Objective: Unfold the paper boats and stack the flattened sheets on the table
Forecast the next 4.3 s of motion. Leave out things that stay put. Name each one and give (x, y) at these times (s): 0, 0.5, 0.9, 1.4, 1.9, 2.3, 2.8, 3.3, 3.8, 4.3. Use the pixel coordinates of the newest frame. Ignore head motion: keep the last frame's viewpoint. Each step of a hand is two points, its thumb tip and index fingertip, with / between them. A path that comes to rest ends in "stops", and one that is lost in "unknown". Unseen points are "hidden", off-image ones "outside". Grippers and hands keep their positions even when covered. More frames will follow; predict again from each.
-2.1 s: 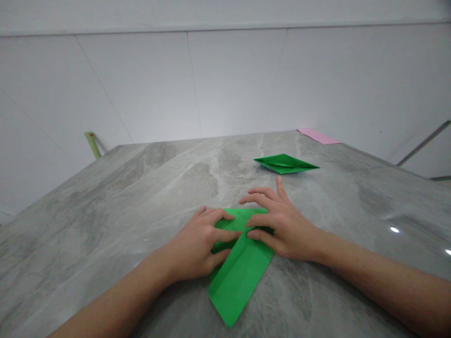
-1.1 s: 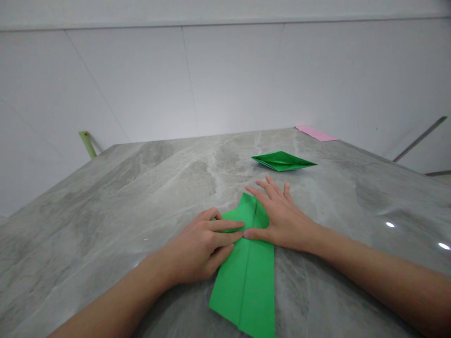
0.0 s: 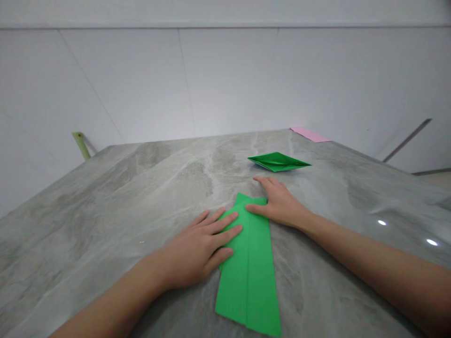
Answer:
light green folded paper: (246, 257) (245, 257) (245, 258) (245, 258) (245, 257) (245, 258) (246, 260) (248, 266) (247, 275) (246, 277)
left hand: (231, 253)/(245, 231) (231, 258)/(245, 232) (232, 258)/(247, 233) (234, 275)/(246, 231) (240, 297)/(247, 228) (235, 297)/(246, 232) (232, 306)/(250, 238) (238, 282)/(250, 252) (231, 284)/(248, 282) (231, 289)/(247, 288)
right hand: (248, 205)/(253, 178) (243, 234)/(244, 187) (244, 242)/(242, 188) (244, 276)/(234, 198) (241, 309)/(228, 206) (246, 239)/(246, 181) (247, 237)/(248, 182) (248, 226)/(250, 179) (249, 231)/(249, 181) (251, 214)/(255, 177)

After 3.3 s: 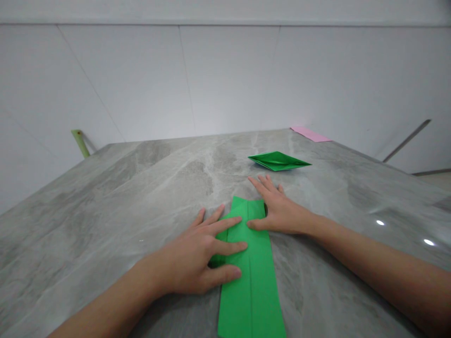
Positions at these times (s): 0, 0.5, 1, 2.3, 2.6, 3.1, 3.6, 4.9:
light green folded paper: (248, 265) (247, 274) (247, 276) (241, 242) (245, 248) (229, 253) (232, 195) (233, 222)
left hand: (238, 281)/(250, 251) (231, 282)/(248, 281) (232, 287)/(247, 287) (226, 240)/(235, 229) (227, 244)/(238, 235) (229, 236)/(238, 231) unknown
right hand: (248, 225)/(250, 178) (249, 230)/(249, 181) (251, 213)/(255, 176) (260, 215)/(240, 188) (256, 208)/(245, 188) (252, 227)/(228, 218) (264, 187)/(262, 191) (251, 219)/(234, 219)

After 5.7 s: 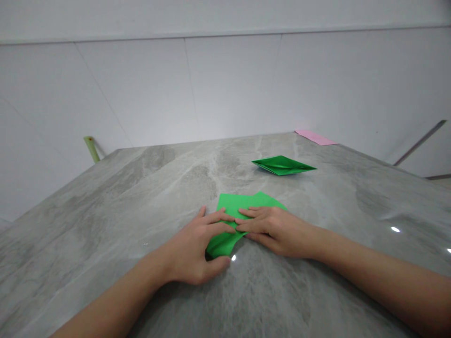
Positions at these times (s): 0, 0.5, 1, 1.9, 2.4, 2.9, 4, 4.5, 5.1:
light green folded paper: (240, 218) (237, 213) (237, 216) (237, 212) (239, 210) (238, 210) (234, 210) (230, 224) (229, 226)
left hand: (226, 265)/(242, 236) (224, 234)/(233, 231) (227, 238)/(220, 249) (224, 234)/(219, 243) (223, 238)/(223, 242) (223, 245)/(222, 241) (222, 247)/(238, 229) (224, 250)/(236, 223) (221, 252)/(235, 223)
right hand: (248, 236)/(230, 236) (248, 228)/(238, 227) (252, 220)/(254, 223) (246, 231)/(237, 223) (234, 267)/(225, 255) (241, 240)/(238, 248) (248, 223)/(247, 232) (247, 230)/(243, 237) (249, 228)/(248, 240)

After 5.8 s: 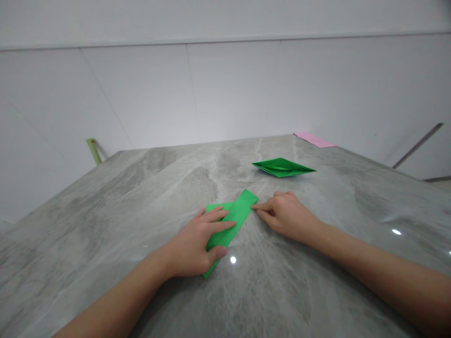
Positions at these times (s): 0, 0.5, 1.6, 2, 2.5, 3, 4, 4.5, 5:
light green folded paper: (230, 227) (230, 226) (231, 248) (232, 248) (231, 249) (228, 247) (215, 249) (202, 247) (206, 230)
left hand: (222, 252)/(236, 224) (222, 252)/(236, 224) (227, 251)/(239, 241) (227, 252)/(239, 241) (228, 251)/(239, 241) (220, 236)/(235, 216) (228, 244)/(227, 201) (212, 214)/(217, 207) (205, 201)/(210, 196)
right hand: (259, 210)/(250, 211) (257, 208)/(252, 210) (259, 211)/(251, 205) (255, 227)/(248, 234) (257, 285)/(253, 292) (256, 238)/(250, 250) (250, 243)/(226, 234) (244, 256)/(219, 237) (238, 248)/(226, 233)

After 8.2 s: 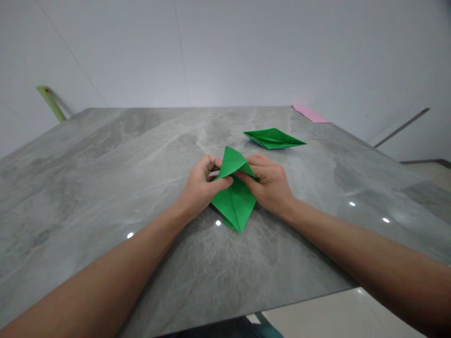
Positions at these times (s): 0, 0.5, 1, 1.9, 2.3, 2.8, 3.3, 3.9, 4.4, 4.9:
light green folded paper: (235, 192) (234, 189) (228, 195) (233, 188) (228, 192) (260, 187) (237, 177) (239, 188) (236, 187) (237, 192)
left hand: (233, 180)/(223, 170) (230, 168)/(227, 166) (228, 166)/(221, 175) (236, 176)/(238, 160) (226, 169)/(235, 169) (225, 167)/(233, 155) (228, 167)/(223, 178) (236, 179)/(233, 174) (231, 176)/(232, 177) (225, 173)/(224, 178)
right hand: (236, 172)/(226, 174) (242, 170)/(226, 168) (243, 177)/(228, 178) (241, 172)/(236, 174) (241, 170)/(238, 160) unknown

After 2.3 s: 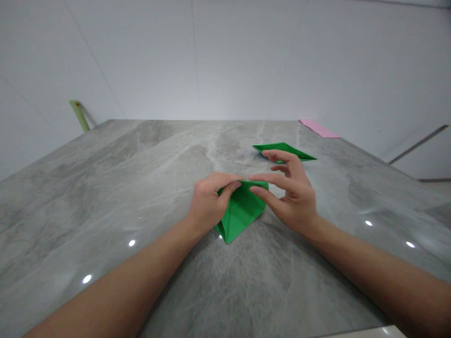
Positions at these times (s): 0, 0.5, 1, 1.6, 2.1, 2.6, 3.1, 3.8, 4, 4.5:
light green folded paper: (241, 206) (276, 204) (250, 191) (252, 202) (249, 201) (250, 207) (253, 210) (255, 212) (258, 215) (254, 211)
left hand: (239, 182)/(248, 183) (241, 182)/(248, 170) (240, 181)/(235, 191) (248, 193)/(246, 188) (245, 189)/(245, 191) (239, 187)/(238, 192) (244, 190)/(242, 195) (246, 192)/(245, 195) (251, 198)/(251, 201) (248, 191)/(256, 179)

